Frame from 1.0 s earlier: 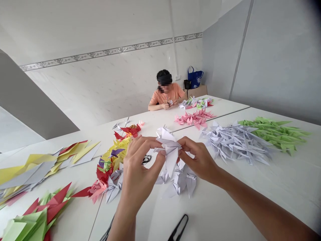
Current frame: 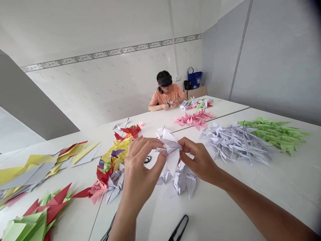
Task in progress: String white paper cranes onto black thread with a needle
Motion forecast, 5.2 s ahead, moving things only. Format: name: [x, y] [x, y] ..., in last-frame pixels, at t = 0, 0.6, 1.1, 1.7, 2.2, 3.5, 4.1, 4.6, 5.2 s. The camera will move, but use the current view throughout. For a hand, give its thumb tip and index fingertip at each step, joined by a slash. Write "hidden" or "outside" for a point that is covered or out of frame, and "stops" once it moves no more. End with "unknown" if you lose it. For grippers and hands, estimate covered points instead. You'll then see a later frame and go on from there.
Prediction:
right hand: [176, 151]/[177, 156] [176, 153]/[178, 157] [175, 152]/[177, 155] [173, 153]/[175, 156] [174, 151]/[174, 154] [176, 150]/[176, 154] [177, 149]/[177, 154] [179, 149]/[178, 143] [187, 146]/[187, 150]

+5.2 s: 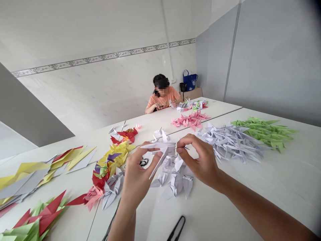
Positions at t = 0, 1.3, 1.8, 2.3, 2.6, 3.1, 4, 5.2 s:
white paper crane: [161, 149] [166, 151] [165, 147] [164, 151] [163, 151] [164, 151] [167, 144] [177, 137]
needle with black thread: [176, 145] hidden hidden hidden hidden hidden [143, 143] [55, 162]
left hand: [160, 153]/[161, 152] [157, 153]/[158, 156] [159, 152]/[160, 152] [158, 151]/[158, 153] [157, 151]/[159, 154] [159, 151]/[160, 153] [131, 145]/[132, 148] [76, 160]/[53, 164]
right hand: [180, 148]/[179, 152] [174, 152]/[172, 156] [173, 151]/[170, 144] [171, 156]/[168, 156] [169, 155]/[169, 158] [168, 154]/[168, 156] [171, 145]/[172, 149] [178, 138]/[178, 140]

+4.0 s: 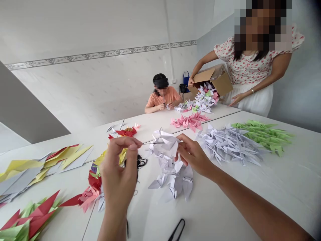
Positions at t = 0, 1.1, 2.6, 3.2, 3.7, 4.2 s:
white paper crane: [170, 144] [179, 137] [181, 148] [183, 149] hidden hidden
white paper crane: hidden hidden hidden hidden [180, 140] [170, 139]
needle with black thread: [145, 143] [51, 160] [55, 159] [57, 159] [85, 148] [141, 145]
left hand: [134, 144]/[135, 148] [74, 159]/[48, 162] [74, 154]/[67, 154] [70, 147]/[69, 149] [97, 153]/[91, 148] [137, 144]/[141, 149]
right hand: [174, 145]/[174, 150] [180, 139]/[179, 140] [183, 146]/[180, 148] [186, 141]/[185, 140] [180, 139]/[182, 140] [171, 140]/[174, 143]

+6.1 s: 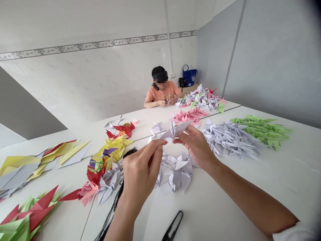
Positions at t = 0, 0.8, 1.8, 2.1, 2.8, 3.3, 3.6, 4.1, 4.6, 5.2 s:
white paper crane: [173, 131] [170, 135] [173, 144] [177, 149] [177, 151] [182, 139] [182, 138] [180, 142] [177, 140] [165, 133]
needle with black thread: [166, 141] [168, 143] [165, 152] [167, 158] [167, 161] [167, 146] [168, 146] [170, 148] [182, 139] [188, 90]
left hand: [159, 149]/[166, 146] [164, 148]/[168, 149] [163, 151]/[164, 163] [163, 154]/[166, 168] [165, 157]/[168, 157] [170, 144]/[165, 147] [173, 144]/[168, 146] [173, 149]/[173, 150] [171, 146]/[170, 148] [164, 136]/[164, 138]
right hand: [175, 132]/[174, 130] [174, 135]/[172, 134] [181, 151]/[180, 153] [186, 154]/[185, 157] [176, 159]/[184, 153] [195, 135]/[197, 124] [182, 138]/[181, 137] [180, 142]/[182, 142] [182, 138]/[186, 141] [212, 61]/[207, 73]

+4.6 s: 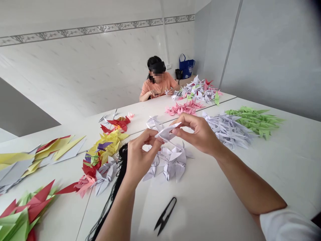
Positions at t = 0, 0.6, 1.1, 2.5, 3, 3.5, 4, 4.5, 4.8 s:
white paper crane: [167, 133] [158, 126] [179, 128] [192, 132] [192, 133] [186, 140] hidden hidden hidden
white paper crane: hidden hidden hidden hidden [158, 154] [154, 143] [160, 144] [165, 147] [165, 142]
needle with black thread: [172, 131] [178, 79] [189, 104] [199, 120] [201, 114] [188, 126] [171, 145] stops
left hand: [161, 138]/[161, 140] [157, 129]/[157, 131] [170, 132]/[173, 127] [156, 162]/[160, 160] [157, 157]/[159, 157] [150, 140]/[150, 144] [150, 143]/[154, 144] [150, 146]/[155, 143] [154, 144]/[155, 143]
right hand: [171, 130]/[176, 132] [201, 46]/[198, 61] [195, 97]/[196, 102] [199, 121]/[205, 126] [203, 117]/[210, 124] [191, 130]/[193, 133] [175, 148]/[181, 152] [173, 145]/[170, 145] [176, 148]/[171, 152]

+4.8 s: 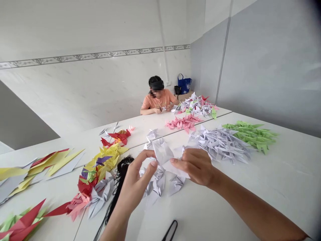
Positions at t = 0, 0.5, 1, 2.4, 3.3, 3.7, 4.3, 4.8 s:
white paper crane: [167, 157] [152, 152] [151, 156] [150, 155] [168, 152] [166, 156] [166, 156] [173, 151]
needle with black thread: [172, 161] [174, 161] [170, 154] [171, 153] [199, 128] [192, 135] [208, 123] [199, 129]
left hand: [156, 159]/[157, 158] [145, 165]/[151, 166] [145, 160]/[145, 163] [150, 152]/[149, 156] [163, 157]/[160, 161] [157, 156]/[154, 159] [178, 168]/[179, 162] [165, 156]/[166, 157]
right hand: [177, 162]/[172, 166] [178, 160]/[176, 162] [177, 157]/[175, 161] [176, 157]/[177, 160] [202, 130]/[203, 134] [196, 136]/[197, 142] [214, 122]/[213, 126] [204, 130]/[201, 134]

